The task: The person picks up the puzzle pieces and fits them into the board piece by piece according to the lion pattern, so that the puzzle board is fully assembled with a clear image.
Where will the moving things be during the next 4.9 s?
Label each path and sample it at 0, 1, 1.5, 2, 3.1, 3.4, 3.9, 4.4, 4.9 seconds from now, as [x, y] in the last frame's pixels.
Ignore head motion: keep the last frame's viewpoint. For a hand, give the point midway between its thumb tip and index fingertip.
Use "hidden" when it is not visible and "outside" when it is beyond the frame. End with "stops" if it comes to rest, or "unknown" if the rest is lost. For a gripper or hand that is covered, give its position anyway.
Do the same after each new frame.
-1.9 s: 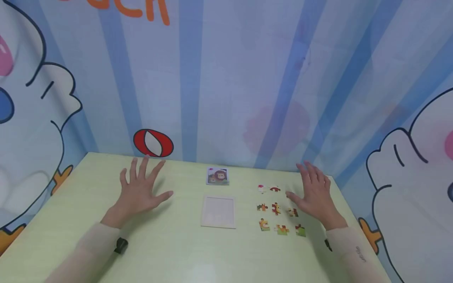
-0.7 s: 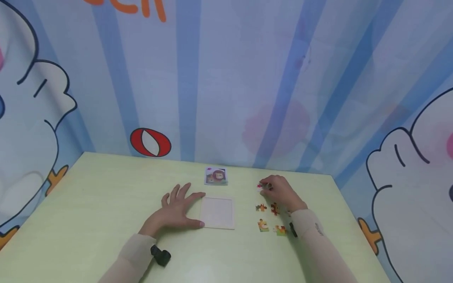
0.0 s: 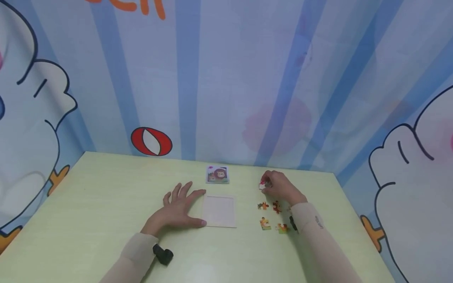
white puzzle piece with pink spot: [263, 185] [241, 184] [226, 192] [212, 200] stops
right hand: [258, 182] [240, 179] [226, 186] [214, 193] [212, 193] [212, 193] [212, 191] [227, 184] [246, 182]

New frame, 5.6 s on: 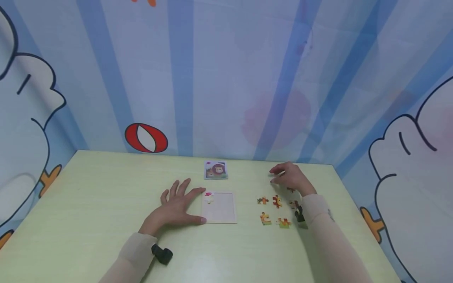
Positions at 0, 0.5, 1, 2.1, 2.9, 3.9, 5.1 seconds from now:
white puzzle piece with red mane arc: [274, 181] [273, 180] [271, 179] [245, 184] [222, 196] stops
right hand: [266, 174] [269, 177] [267, 175] [244, 178] [224, 188] [221, 191] [228, 178]

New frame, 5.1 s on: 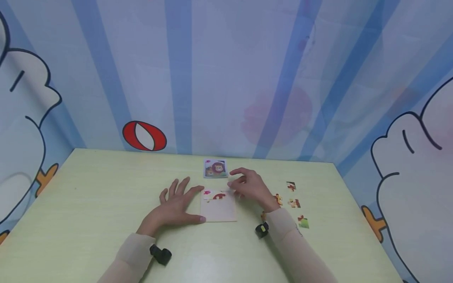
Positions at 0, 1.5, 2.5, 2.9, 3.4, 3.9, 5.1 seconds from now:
puzzle piece with dark corner: [291, 186] [291, 185] [290, 184] [277, 184] [259, 184] [246, 185] [227, 195]
right hand: [228, 177] [285, 182] [285, 181] [273, 178] [256, 178] [244, 179] [228, 189]

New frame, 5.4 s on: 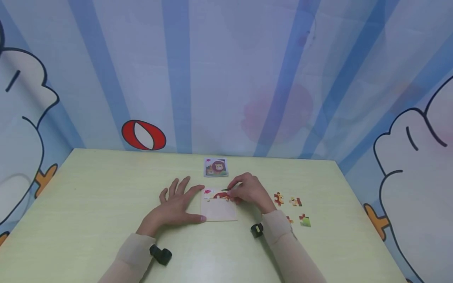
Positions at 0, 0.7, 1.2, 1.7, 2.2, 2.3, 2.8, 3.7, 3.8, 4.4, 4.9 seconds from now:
green and orange puzzle piece: [264, 198] [264, 198] [264, 198] [264, 198] [264, 198] [264, 198] [265, 196] [246, 188] [241, 189] [219, 196] [210, 203]
right hand: [227, 188] [228, 189] [228, 188] [241, 180] [260, 186] [260, 188] [263, 192] [246, 183] [240, 184] [221, 188] [213, 194]

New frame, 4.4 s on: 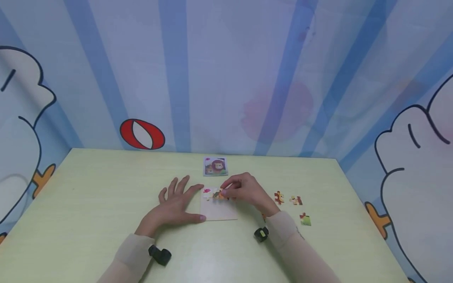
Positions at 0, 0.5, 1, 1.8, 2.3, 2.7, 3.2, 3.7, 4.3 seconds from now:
green and orange puzzle piece: [219, 195] [209, 202] stops
right hand: [221, 187] [212, 194] [212, 195] [212, 194] [229, 187] [250, 185] [271, 187] [273, 192] [272, 188]

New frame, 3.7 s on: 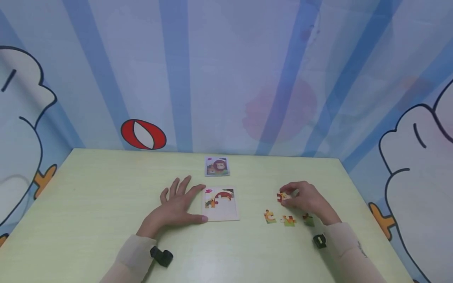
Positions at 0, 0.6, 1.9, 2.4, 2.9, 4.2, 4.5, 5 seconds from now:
red and yellow lion face puzzle piece: [282, 197] [281, 196] [231, 199] [222, 203] stops
right hand: [275, 192] [274, 188] [229, 189] [220, 194] [219, 194] [233, 184] [256, 182] [287, 185]

